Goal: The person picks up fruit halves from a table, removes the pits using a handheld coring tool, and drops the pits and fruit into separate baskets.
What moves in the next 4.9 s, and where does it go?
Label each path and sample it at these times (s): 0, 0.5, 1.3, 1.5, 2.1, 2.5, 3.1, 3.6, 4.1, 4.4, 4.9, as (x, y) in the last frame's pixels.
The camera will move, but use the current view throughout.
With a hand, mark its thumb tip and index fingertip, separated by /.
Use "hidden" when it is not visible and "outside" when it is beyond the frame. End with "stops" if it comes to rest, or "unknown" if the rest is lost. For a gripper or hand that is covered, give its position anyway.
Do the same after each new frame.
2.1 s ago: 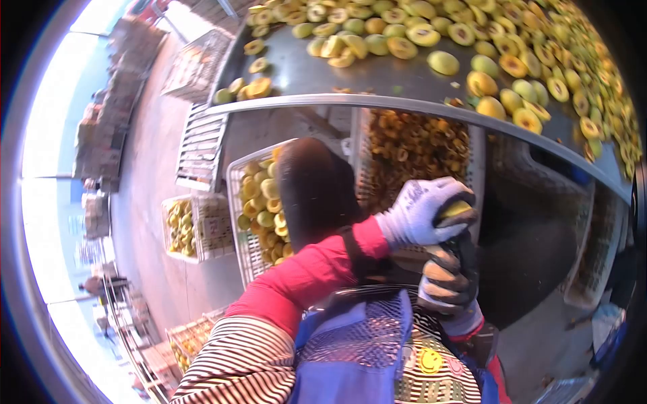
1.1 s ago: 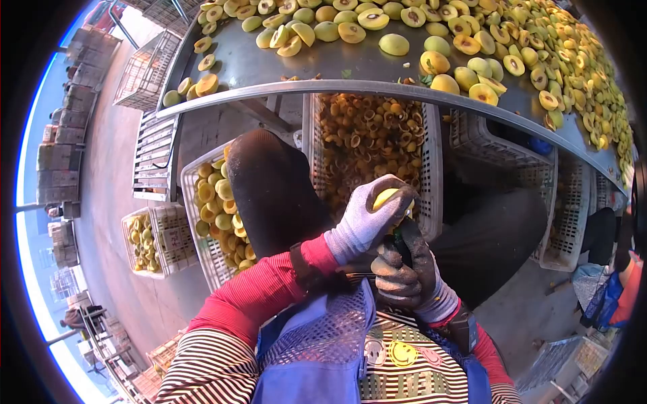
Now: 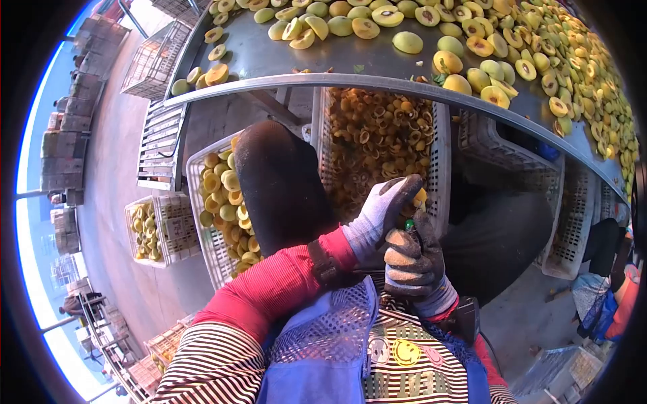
coring tool with green collar: (409, 225) (412, 208) (434, 142) (395, 132) (421, 168) (408, 181) (420, 196) (409, 192) (399, 177) (436, 152) (428, 176)
yellow-green fruit half: (418, 196) (238, 170) hidden hidden hidden hidden hidden hidden hidden hidden hidden
yellow fruit half: hidden hidden (367, 55) (376, 95) (388, 141) (406, 149) (411, 160) (230, 149) hidden hidden hidden
yellow-green fruit half: hidden hidden hidden (394, 59) (394, 59) (394, 59) (394, 59) (394, 59) (399, 51) (438, 114) (430, 147)
orange-yellow fruit half: hidden hidden (393, 56) (436, 50) stops
fruit pit with yellow flesh: hidden (411, 189) (434, 125) (410, 109) hidden hidden hidden hidden hidden hidden hidden
fruit pit with yellow flesh: hidden hidden hidden hidden (387, 141) (410, 159) (408, 166) (407, 172) hidden hidden hidden
left hand: (419, 180)/(423, 193) (245, 170)/(242, 155) (368, 68)/(370, 43) (385, 115)/(390, 84) (378, 126)/(384, 118) (398, 143)/(399, 132) (425, 154)/(426, 149) (248, 148)/(231, 132) (404, 67)/(400, 41) (428, 88)/(434, 95) (427, 134)/(426, 140)
right hand: (422, 210)/(418, 248) (424, 204)/(405, 222) (434, 134)/(414, 147) (405, 134)/(384, 146) (405, 174)/(404, 166) (406, 195)/(406, 177) (427, 186)/(414, 213) (416, 183)/(413, 209) (401, 186)/(398, 179) (436, 164)/(432, 152) (421, 197)/(434, 173)

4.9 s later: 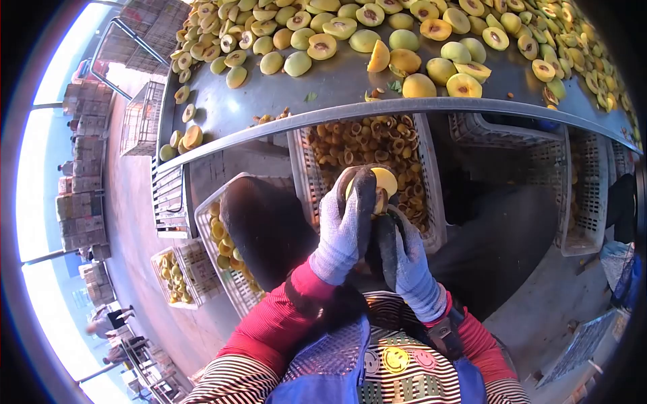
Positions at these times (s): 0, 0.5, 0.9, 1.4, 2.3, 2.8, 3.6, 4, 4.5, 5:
coring tool with green collar: (385, 212) (385, 242) (370, 216) (372, 204) (396, 184) (400, 213) (386, 226) (390, 231) (403, 229) (424, 154)
yellow-green fruit half: (376, 186) (385, 208) (280, 206) hidden hidden hidden hidden hidden hidden hidden
orange-yellow fruit half: (378, 57) (378, 57) (378, 57) (378, 57) (370, 174) (358, 202) (369, 204) (380, 207) (373, 211) hidden
fruit pit with yellow flesh: hidden hidden hidden hidden (366, 174) (370, 189) (376, 214) (383, 216) (401, 209) (418, 134)
left hand: (367, 175)/(377, 174) (369, 192)/(384, 203) (275, 196)/(276, 183) (230, 170)/(209, 154) (360, 155)/(364, 140) (373, 191)/(374, 181) (362, 192)/(368, 181) (375, 194)/(380, 187) (368, 216)/(358, 188) (195, 218)/(193, 214)
right hand: (380, 236)/(390, 208) (400, 222)/(389, 265) (383, 205)/(364, 239) (380, 202)/(361, 224) (384, 196)/(383, 183) (382, 217)/(395, 200) (379, 244)/(385, 220) (381, 249)/(383, 230) (409, 218)/(406, 253) (414, 160)/(408, 162)

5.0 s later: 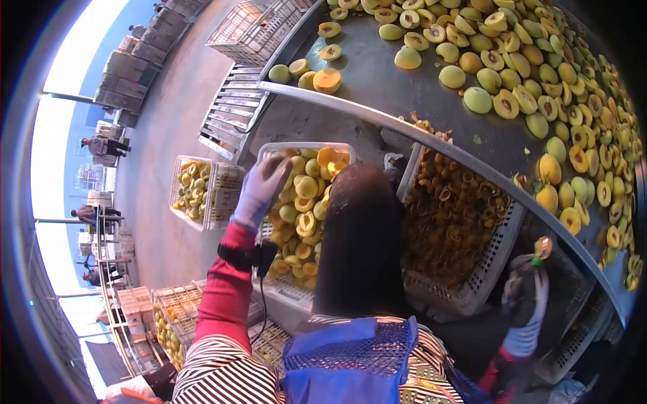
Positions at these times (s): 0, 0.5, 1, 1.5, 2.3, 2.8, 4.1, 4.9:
coring tool with green collar: (537, 262) (605, 135) (562, 59) (597, 144) (512, 299) (506, 297) (479, 321) (475, 295)
bunch of fruit halves: (526, 50) (506, 48) (506, 72) (522, 134) stops
yellow fruit half: hidden hidden hidden (506, 70) (489, 280) (485, 270) (485, 295) (319, 186)
left hand: (288, 165)/(284, 158) (434, 7)/outside (474, 27)/(463, 17) (510, 100)/(519, 56) (495, 265)/(500, 253) (489, 252)/(494, 246) (491, 284)/(496, 277) (317, 186)/(320, 176)
right hand: (531, 262)/(522, 257) (598, 138)/(607, 131) (559, 72)/(558, 59) (585, 150)/(590, 132) (498, 295)/(507, 288) (489, 297)/(490, 296) (491, 312)/(474, 341) (482, 297)/(462, 301)

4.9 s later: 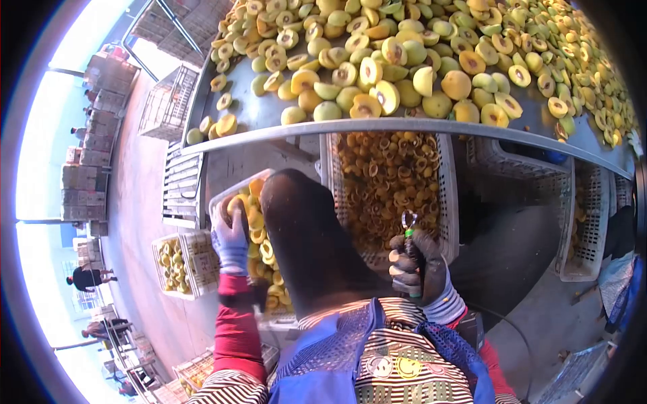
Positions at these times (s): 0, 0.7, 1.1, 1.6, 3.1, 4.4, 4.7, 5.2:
coring tool with green collar: (408, 233) (428, 196) (440, 191) (424, 211) (424, 238) (419, 237) (404, 225) (418, 197)
orange-yellow fruit half: (366, 107) (370, 100) (381, 99) (400, 185) (424, 214) (253, 199) hidden hidden
green fruit half: (327, 112) (327, 112) (327, 112) (327, 112) (327, 112) (327, 112) (327, 112) (369, 151)
left hand: (233, 207)/(235, 199) (382, 110)/(366, 93) (389, 106)/(372, 92) (399, 175)/(406, 166) (419, 206)/(419, 198) (256, 198)/(246, 192) (316, 123)/(295, 123) (361, 141)/(368, 130)
right hand: (419, 232)/(397, 245) (430, 198)/(410, 204) (437, 197)/(421, 199) (414, 218)/(420, 216) (406, 266)/(418, 240) (431, 230)/(416, 249) (416, 221)/(397, 242) (415, 203)/(401, 214)

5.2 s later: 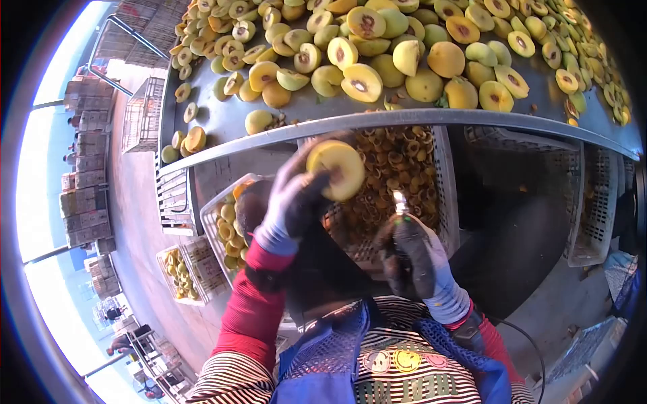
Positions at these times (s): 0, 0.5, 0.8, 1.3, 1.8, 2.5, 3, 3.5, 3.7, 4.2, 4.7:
coring tool with green collar: (402, 217) (417, 213) (431, 220) (408, 254) (404, 255) (393, 279) (387, 279) (389, 296) (393, 261) (411, 237) (403, 213)
green fruit half: (336, 170) (387, 207) (383, 221) (393, 236) (396, 228) (398, 252) (387, 252) (364, 241) (351, 243) hidden hidden
pale green fruit half: (259, 122) (259, 122) (259, 122) (259, 122) (259, 122) (259, 122) (259, 122) (259, 122) (259, 122) (259, 122) (266, 107)
left hand: (321, 164)/(335, 138) (384, 205)/(383, 183) (375, 205)/(388, 206) (383, 229)/(390, 213) (410, 229)/(409, 209) (398, 246)/(408, 233) (381, 239)/(401, 233) (354, 236)/(376, 223) (335, 223)/(355, 218) (230, 237)/(220, 234) (283, 122)/(271, 105)
right hand: (398, 226)/(384, 236) (400, 231)/(410, 214) (408, 237)/(418, 218) (399, 271)/(411, 242) (413, 259)/(394, 260) (407, 265)/(400, 305) (402, 265)/(397, 301) (401, 283)/(397, 323) (406, 252)/(397, 282) (422, 227)/(405, 250) (406, 212)/(388, 218)

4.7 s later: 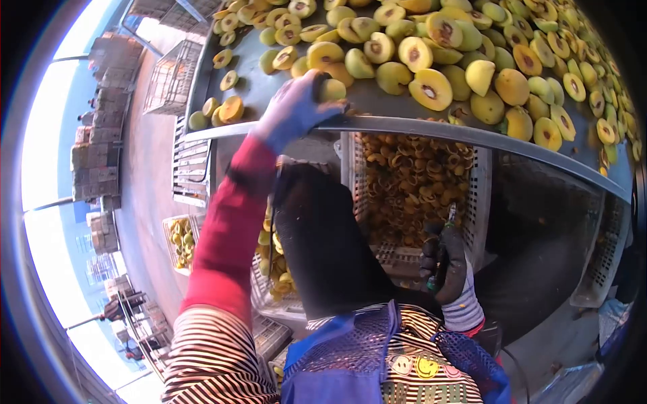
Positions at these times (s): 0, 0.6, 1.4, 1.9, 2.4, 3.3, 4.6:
coring tool with green collar: (448, 228) (429, 247) (458, 257) (442, 280) (440, 282) (438, 286) (466, 255)
pale green fruit half: (330, 91) (426, 230) (429, 251) (441, 262) (453, 275) (301, 239) hidden
olive-green fruit half: (393, 78) (393, 78) (393, 78) (393, 78) (393, 78) (393, 78) (462, 229)
left hand: (346, 111)/(332, 90) (411, 216)/(427, 197) (430, 243)/(434, 229) (435, 250)/(444, 234) (450, 262)/(457, 247) (314, 232)/(290, 211) (458, 216)/(467, 207)
right hand: (452, 228)/(431, 231) (422, 259)/(427, 247) (431, 267)/(447, 249) (437, 291)/(449, 271) (436, 302)/(447, 275) (451, 275)/(438, 307) (455, 267)/(465, 243)

